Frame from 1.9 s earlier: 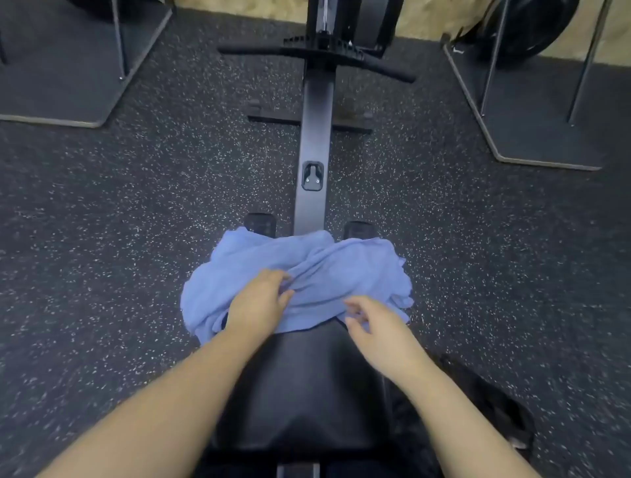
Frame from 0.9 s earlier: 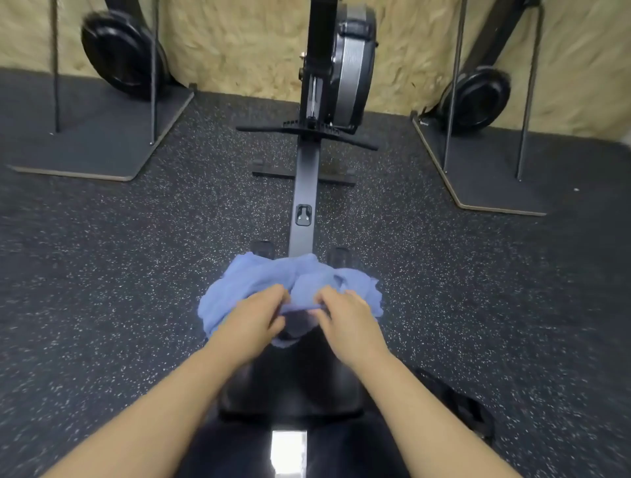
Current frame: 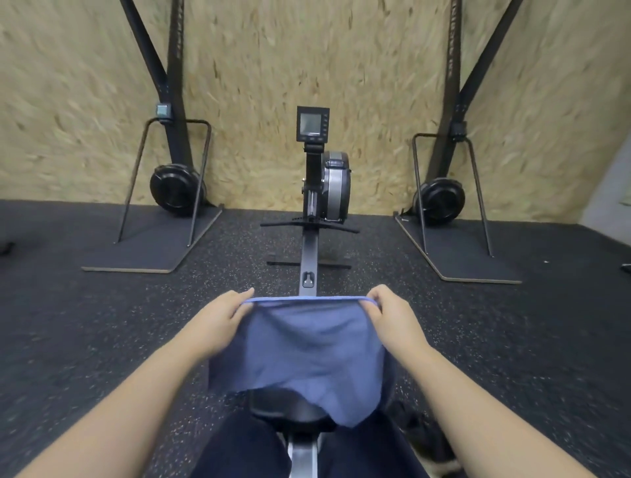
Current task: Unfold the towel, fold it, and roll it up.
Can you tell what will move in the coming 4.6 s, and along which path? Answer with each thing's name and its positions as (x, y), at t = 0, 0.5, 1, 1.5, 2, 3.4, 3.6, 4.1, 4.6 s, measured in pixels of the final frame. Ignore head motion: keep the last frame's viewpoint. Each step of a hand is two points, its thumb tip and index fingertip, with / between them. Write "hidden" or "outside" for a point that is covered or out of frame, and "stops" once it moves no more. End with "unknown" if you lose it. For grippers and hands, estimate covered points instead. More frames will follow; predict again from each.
blue towel with printed logo: (304, 350) (319, 410) (346, 466) (325, 439) (330, 396) (325, 471) outside outside outside
left hand: (248, 303)/(253, 290) (278, 296)/(287, 282) (347, 307)/(339, 311) (313, 295)/(320, 288) (227, 232)/(234, 245) (295, 371)/(372, 357) (323, 348)/(361, 362) (329, 333)/(338, 352) (334, 330)/(341, 348)
right hand: (363, 298)/(367, 306) (354, 298)/(365, 317) (349, 304)/(317, 303) (372, 294)/(358, 291) (432, 281)/(419, 279) (371, 318)/(368, 259) (360, 317)/(368, 266) (333, 326)/(350, 276) (325, 336)/(332, 348)

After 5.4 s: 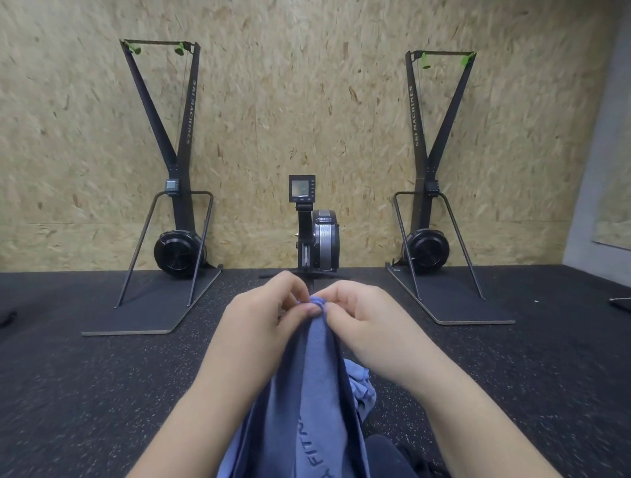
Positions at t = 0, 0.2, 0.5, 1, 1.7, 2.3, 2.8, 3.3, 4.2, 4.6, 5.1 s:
blue towel with printed logo: (306, 399) (304, 401) (331, 384) (336, 367) (320, 355) (321, 345) (323, 365) (325, 351) (343, 385) (324, 391) (326, 399)
left hand: (321, 308)/(307, 309) (311, 307)/(299, 311) (312, 322)/(316, 318) (261, 297)/(254, 302) (234, 299)/(234, 294) (238, 284)/(235, 287) (241, 275)/(238, 283) (240, 268)/(240, 273) (314, 291)/(332, 281) (331, 290)/(330, 295) (321, 286)/(320, 287)
right hand: (319, 304)/(300, 310) (305, 313)/(299, 308) (354, 262)/(346, 262) (423, 259)/(412, 256) (419, 270)/(408, 271) (420, 272)/(410, 271) (420, 269)/(410, 268) (432, 264)/(423, 256) (357, 263)/(348, 269) (330, 280)/(323, 289) (317, 279)/(320, 296)

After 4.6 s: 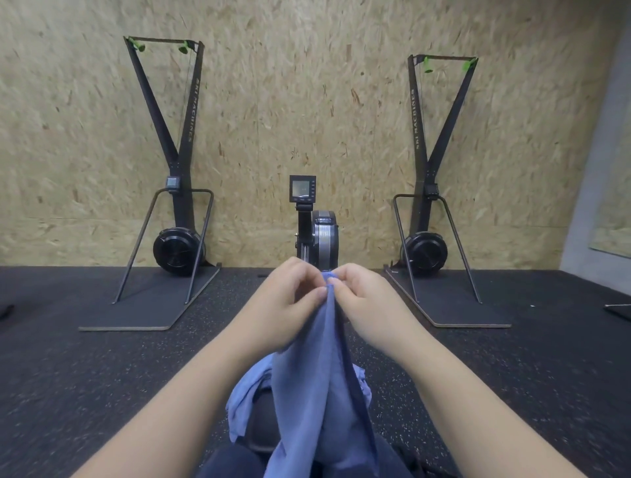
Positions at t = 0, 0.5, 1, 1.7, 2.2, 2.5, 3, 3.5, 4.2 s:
blue towel with printed logo: (320, 384) (322, 392) (346, 366) (322, 369) (315, 381) (307, 374) (304, 401) (298, 412) (299, 408)
left hand: (330, 288)/(328, 292) (320, 284)/(319, 285) (302, 319)/(304, 295) (297, 300)/(301, 294) (285, 317)/(288, 310) (279, 332)/(283, 329) (289, 370)/(289, 375) (279, 387)/(283, 381) (279, 373)/(279, 370)
right hand: (329, 278)/(322, 286) (316, 276)/(319, 293) (358, 260)/(347, 262) (369, 278)/(359, 277) (361, 298)/(351, 294) (341, 336)/(338, 325) (332, 372)/(327, 368) (323, 385)/(318, 383) (313, 369)/(312, 371)

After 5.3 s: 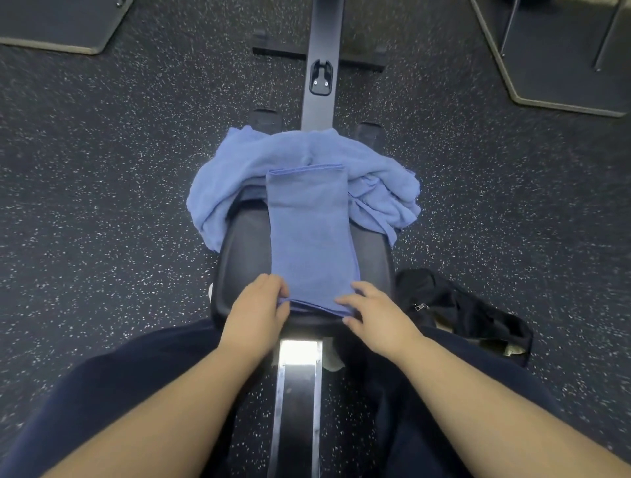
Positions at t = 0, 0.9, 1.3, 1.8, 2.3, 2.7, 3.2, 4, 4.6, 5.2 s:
left hand: (283, 299)/(284, 297) (280, 303)/(291, 295) (293, 337)/(298, 310) (296, 284)/(287, 291) (316, 320)/(318, 316) (292, 340)/(315, 310) (292, 314)/(307, 301) (268, 314)/(290, 307) (275, 333)/(286, 312) (290, 299)/(280, 302)
right hand: (343, 316)/(334, 296) (349, 298)/(339, 288) (346, 296)/(338, 274) (338, 288)/(333, 276) (376, 302)/(365, 296) (343, 346)/(349, 312) (371, 305)/(376, 318) (359, 302)/(358, 298) (357, 292)/(351, 293) (329, 317)/(327, 310)

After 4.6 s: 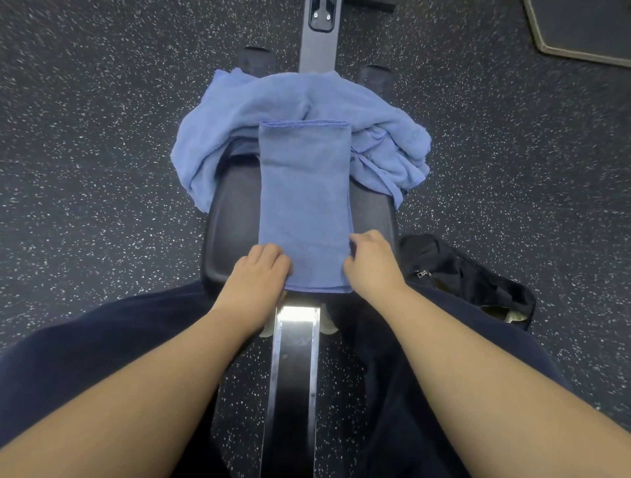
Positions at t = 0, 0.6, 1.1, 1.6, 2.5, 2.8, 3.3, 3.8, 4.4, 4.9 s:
blue towel with printed logo: (306, 207) (306, 201) (306, 202) (304, 201) stops
left hand: (270, 298)/(281, 276) (285, 263)/(275, 266) (263, 248)/(254, 255) (285, 284)/(278, 269) (274, 235)/(275, 243) (271, 245)/(262, 243) (286, 270)/(279, 248) (277, 231)/(277, 230) (280, 237)/(283, 237) (286, 237)/(284, 223)
right hand: (358, 256)/(351, 257) (327, 282)/(325, 275) (337, 259)/(341, 263) (345, 271)/(330, 258) (335, 246)/(334, 248) (336, 240)/(339, 247) (327, 265)/(326, 252) (327, 236)/(324, 240) (330, 245)/(319, 245) (326, 252)/(323, 232)

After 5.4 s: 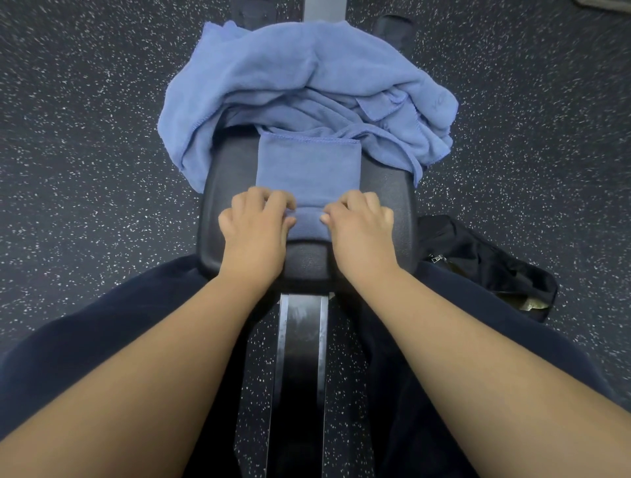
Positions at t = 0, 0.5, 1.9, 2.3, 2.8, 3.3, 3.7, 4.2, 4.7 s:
blue towel with printed logo: (309, 193) (307, 191) (309, 193) (309, 192) (305, 193) (302, 200) (310, 198) (262, 178) (242, 177)
left hand: (289, 214)/(288, 206) (305, 234)/(291, 204) (301, 237)/(299, 204) (300, 224)/(301, 190) (293, 230)/(299, 195) (288, 209)/(297, 190) (292, 182)/(304, 172) (245, 196)/(259, 164) (237, 170)/(248, 144)
right hand: (325, 213)/(331, 217) (328, 228)/(321, 221) (332, 208)/(323, 206) (329, 217)/(318, 204) (308, 204)/(312, 190) (319, 212)/(316, 206) (320, 223)/(319, 191) (260, 200)/(284, 186) (236, 203)/(254, 174)

